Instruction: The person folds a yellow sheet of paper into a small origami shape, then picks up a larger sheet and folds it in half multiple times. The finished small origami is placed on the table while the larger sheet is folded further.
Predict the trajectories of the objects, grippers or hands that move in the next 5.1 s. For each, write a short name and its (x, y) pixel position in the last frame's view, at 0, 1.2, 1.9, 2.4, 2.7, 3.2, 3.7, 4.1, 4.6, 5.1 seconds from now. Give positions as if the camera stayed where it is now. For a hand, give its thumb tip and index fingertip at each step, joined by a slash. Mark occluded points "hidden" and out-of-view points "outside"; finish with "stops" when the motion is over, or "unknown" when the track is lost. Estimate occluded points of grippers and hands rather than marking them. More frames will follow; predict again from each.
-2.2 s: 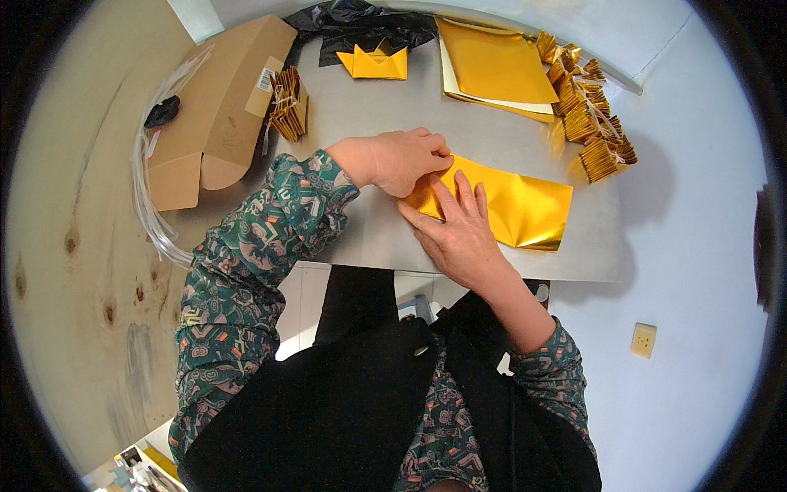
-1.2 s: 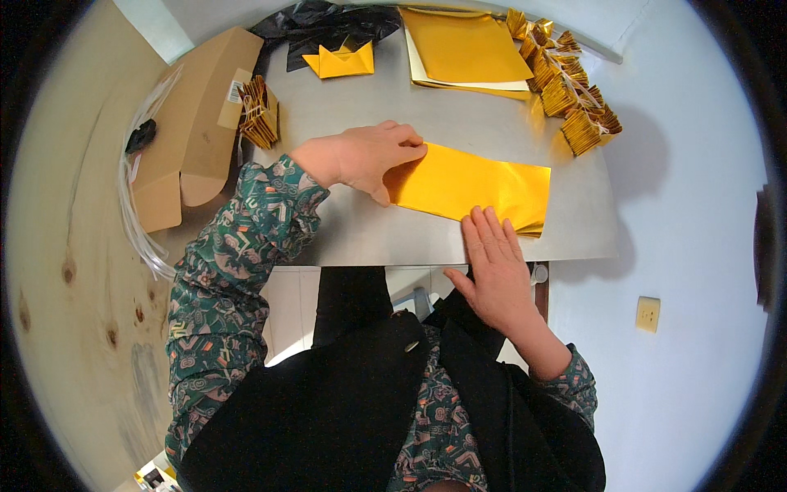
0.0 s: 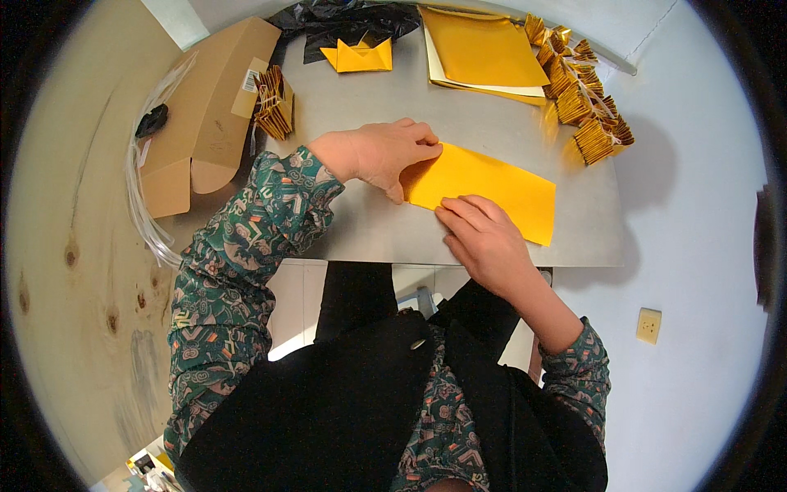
gold foil paper sheet: (482, 191) (472, 194) (467, 230) (463, 249) (478, 281) (477, 263) (481, 258) (481, 248) (474, 213) (472, 201)
left hand: (394, 198)/(437, 149) (400, 235)/(427, 161) (396, 263)/(422, 219) (392, 245)/(429, 240) (421, 276)/(460, 292) (450, 218)/(453, 198) (455, 200)/(456, 196) (446, 182)/(447, 185) (421, 146)/(417, 152) (422, 151)/(412, 147)
right hand: (451, 241)/(443, 212) (523, 271)/(523, 243) (539, 263)/(540, 258) (530, 257)/(532, 228) (482, 244)/(472, 219) (480, 228)/(481, 224) (485, 224)/(487, 222) (485, 217)/(488, 213) (508, 189)/(507, 191) (502, 176)/(503, 169)

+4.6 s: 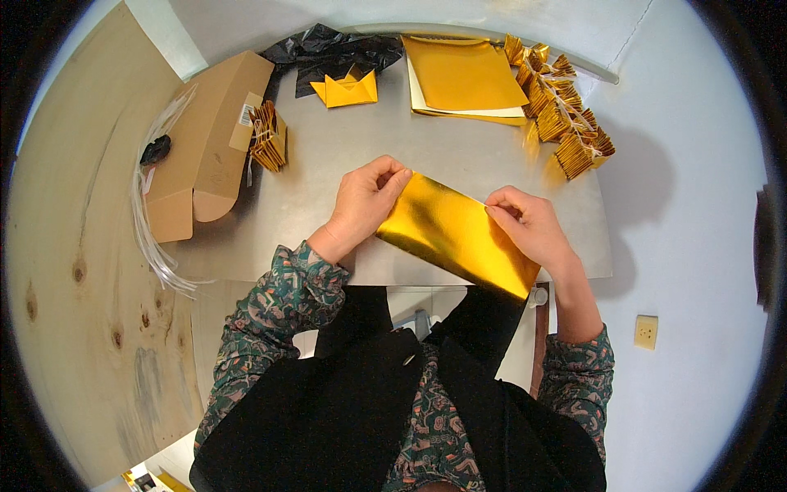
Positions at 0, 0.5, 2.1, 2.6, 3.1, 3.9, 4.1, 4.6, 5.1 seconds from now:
gold foil paper sheet: (461, 235) (459, 223) (471, 226) (474, 221) (474, 222) (472, 220) (472, 218) (475, 236) (467, 210)
left hand: (407, 174)/(404, 180) (409, 178)/(399, 175) (408, 206)/(425, 186) (400, 230)/(425, 184) (393, 235)/(422, 184) (392, 232)/(421, 183) (394, 237)/(420, 183) (405, 275)/(421, 232) (398, 194)/(395, 171)
right hand: (492, 210)/(491, 211) (486, 198)/(487, 191) (394, 277)/(395, 236) (405, 278)/(410, 244) (426, 287)/(438, 247) (516, 293)/(528, 264) (522, 283)/(530, 257) (547, 260)/(545, 253) (531, 202)/(533, 180)

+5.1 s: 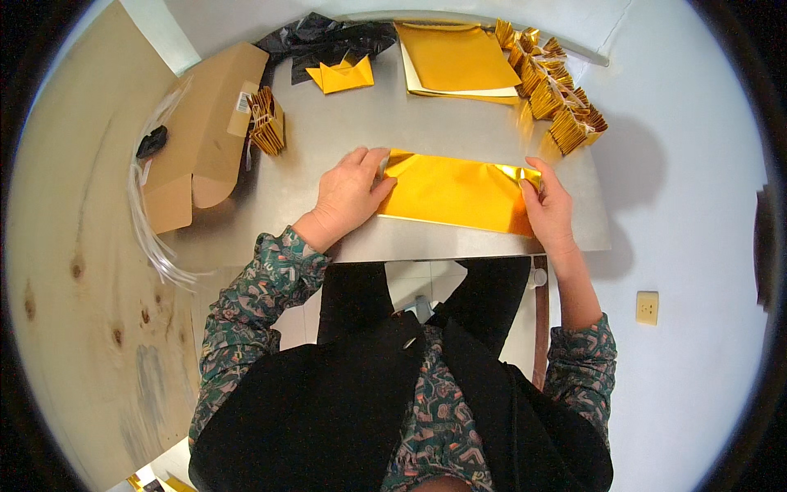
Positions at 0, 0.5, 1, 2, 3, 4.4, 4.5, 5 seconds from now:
gold foil paper sheet: (460, 192) (459, 195) (457, 198) (455, 198) (451, 194) (469, 211) stops
left hand: (389, 178)/(386, 154) (401, 203)/(403, 182) (392, 214)/(403, 180) (385, 215)/(399, 184) (390, 221)/(403, 190) (388, 235)/(393, 215) (392, 233)/(393, 215) (400, 226)/(396, 214)
right hand: (526, 182)/(528, 160) (528, 197)/(531, 175) (522, 218)/(519, 191) (525, 217)/(525, 189) (488, 239)/(487, 212) (446, 240)/(451, 236) (449, 233)/(454, 232) (451, 235)/(455, 232)

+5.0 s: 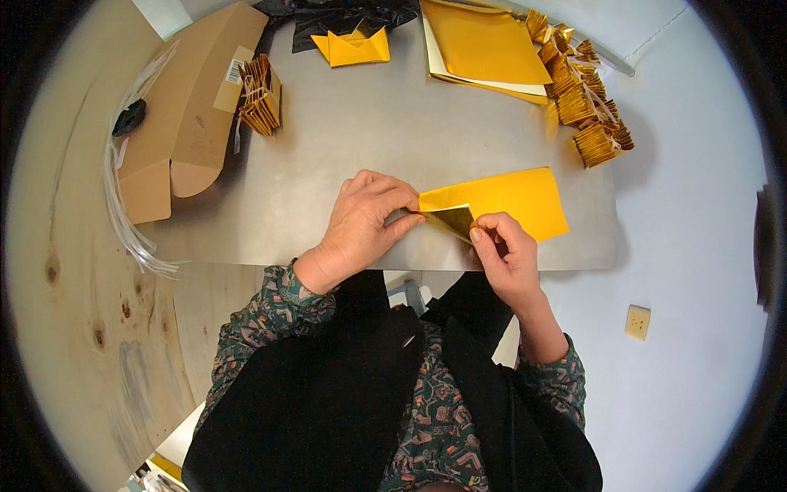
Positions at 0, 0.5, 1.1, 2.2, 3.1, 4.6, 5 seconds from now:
left hand: (416, 221)/(414, 207) (414, 218)/(413, 208) (419, 211)/(410, 200) (433, 285)/(442, 227) (432, 291)/(440, 227) (435, 270)/(432, 213) (433, 270)/(448, 222)
right hand: (472, 234)/(476, 231) (475, 227)/(479, 227) (480, 221)/(486, 224) (481, 219)/(490, 225) (477, 220)/(487, 227) (454, 281)/(465, 234) (463, 285)/(475, 239)

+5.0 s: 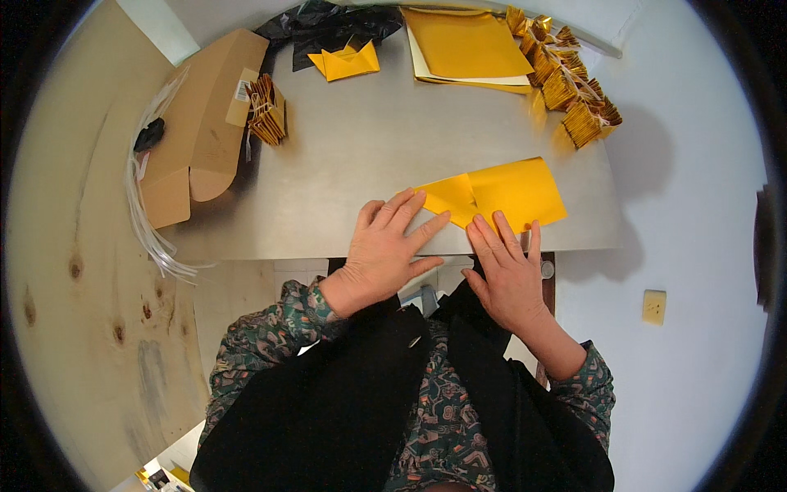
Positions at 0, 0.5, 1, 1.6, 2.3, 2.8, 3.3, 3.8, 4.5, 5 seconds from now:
gold foil paper sheet: (493, 197) (490, 195) (493, 196) (453, 156) (472, 186) (470, 187) (469, 193) (463, 193) (462, 193) (466, 187)
left hand: (435, 260)/(444, 211) (423, 258)/(430, 203) (429, 262)/(436, 206) (504, 271)/(514, 225) (457, 262)/(474, 229) (452, 279)/(468, 226) (456, 222)/(467, 189) (442, 241)/(458, 202) (443, 246)/(460, 205) (485, 253)/(493, 206)
right hand: (467, 275)/(473, 227) (461, 274)/(470, 223) (481, 276)/(490, 237) (482, 169)/(488, 161) (480, 205)/(482, 170) (479, 212)/(480, 172) (475, 216)/(478, 172) (476, 212)/(478, 172) (469, 224)/(477, 170) (492, 203)/(480, 171)

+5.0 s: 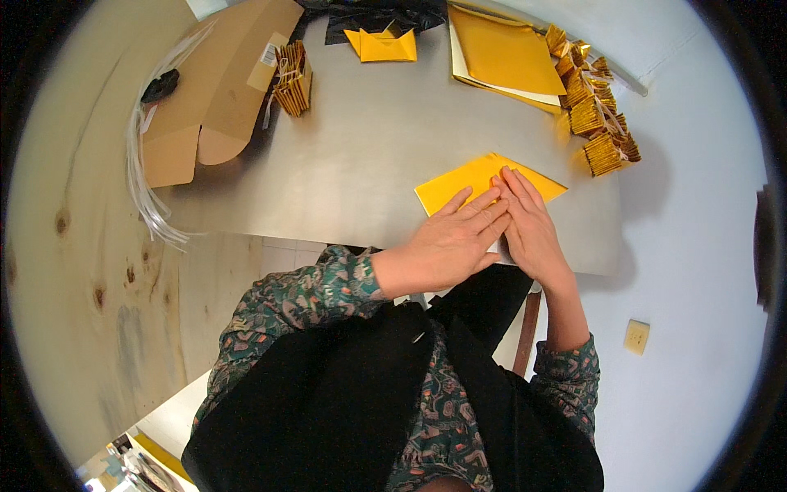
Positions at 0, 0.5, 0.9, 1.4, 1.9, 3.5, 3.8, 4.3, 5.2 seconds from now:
left hand: (492, 261)/(508, 217) (482, 279)/(503, 224) (467, 294)/(488, 239) (448, 304)/(461, 251) (431, 243)/(442, 215) (433, 221)/(428, 210) (432, 219)/(428, 204) (424, 220)/(423, 198) (426, 218)/(426, 196)
right hand: (506, 214)/(499, 180) (511, 212)/(501, 183) (508, 211)/(500, 181) (504, 213)/(499, 179) (496, 220)/(495, 183) (493, 229)/(498, 227) (492, 224)/(499, 227) (490, 219)/(501, 225) (489, 214)/(505, 221)

